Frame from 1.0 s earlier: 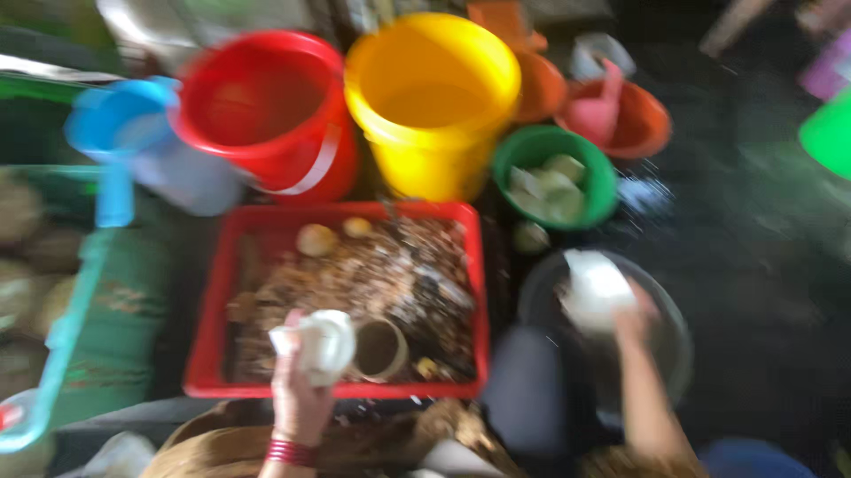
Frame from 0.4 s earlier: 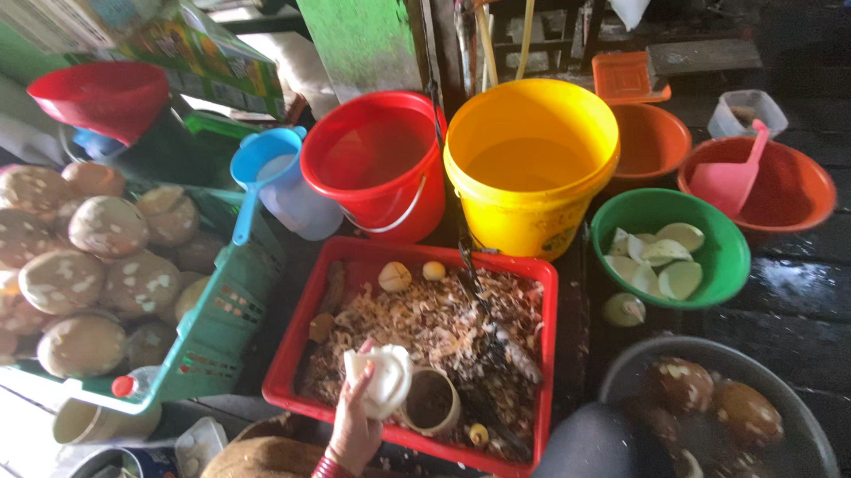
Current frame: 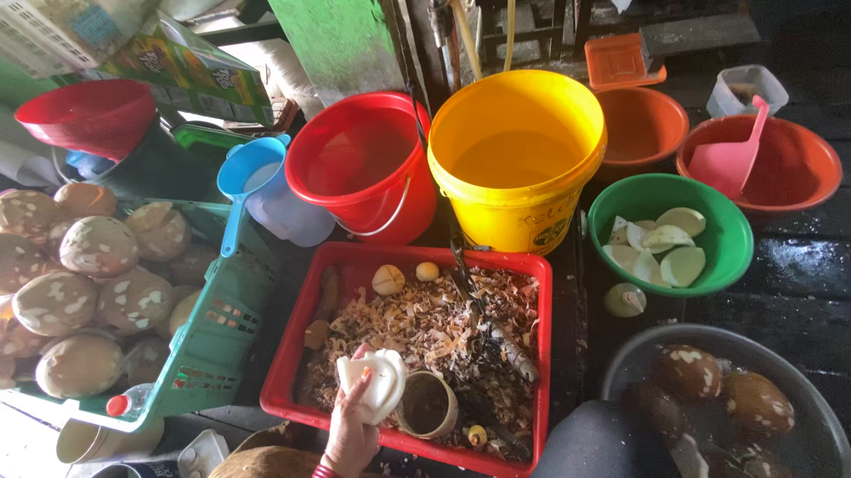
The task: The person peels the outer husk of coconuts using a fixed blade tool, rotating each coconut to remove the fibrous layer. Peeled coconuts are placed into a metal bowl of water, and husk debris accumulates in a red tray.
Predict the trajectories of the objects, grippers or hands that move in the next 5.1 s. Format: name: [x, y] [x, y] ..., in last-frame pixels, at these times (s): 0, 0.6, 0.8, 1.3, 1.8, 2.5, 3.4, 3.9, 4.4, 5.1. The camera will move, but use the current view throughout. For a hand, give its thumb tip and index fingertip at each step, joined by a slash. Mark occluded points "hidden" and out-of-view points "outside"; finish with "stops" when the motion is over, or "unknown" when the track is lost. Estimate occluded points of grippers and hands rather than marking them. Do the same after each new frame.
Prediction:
curved white coconut flesh piece: [375, 384] [369, 399] [359, 390] [397, 416] outside outside [675, 472] [642, 457] [633, 465] [713, 405]
broad white coconut flesh piece: [689, 458] [685, 476] outside hidden hidden hidden outside stops
left hand: [364, 373]/[367, 346] [370, 390]/[366, 357] [363, 385]/[356, 351] [400, 396]/[404, 359] [545, 460]/[530, 381] [621, 408]/[627, 374] [688, 388]/[668, 396] [674, 388]/[657, 387] [671, 413]/[657, 391] [672, 367]/[707, 400]
right hand: [624, 420]/[631, 396] [620, 409]/[636, 384] [696, 476]/[724, 456] outside [690, 468]/[688, 425] outside [689, 469]/[694, 474] [637, 445]/[631, 439] [624, 448]/[624, 436] [700, 451]/[696, 417]

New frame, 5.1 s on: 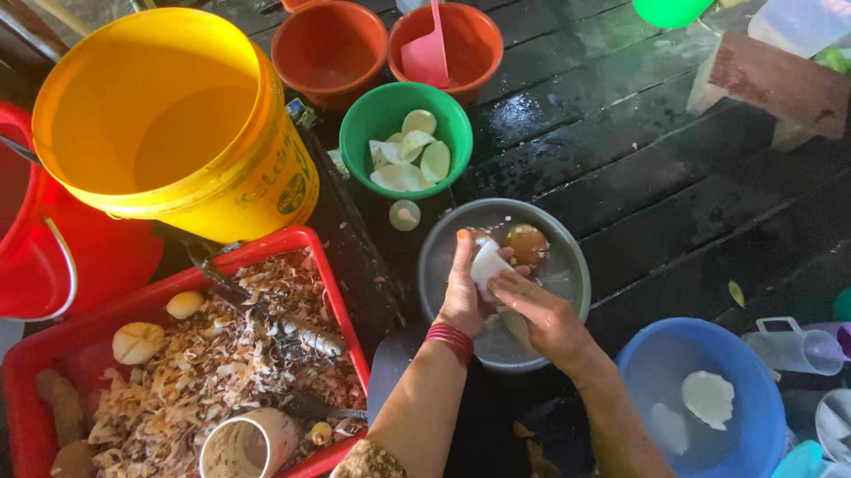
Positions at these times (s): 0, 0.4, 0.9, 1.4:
curved white coconut flesh piece: [489, 270] [517, 300] [665, 369] [666, 371]
left hand: [469, 249]/[505, 260] [502, 260]/[511, 262] [442, 250]/[443, 234] [229, 418]/[219, 405]
right hand: [509, 309]/[493, 283] [528, 296]/[530, 268] [648, 348]/[627, 335] [466, 321]/[450, 286]

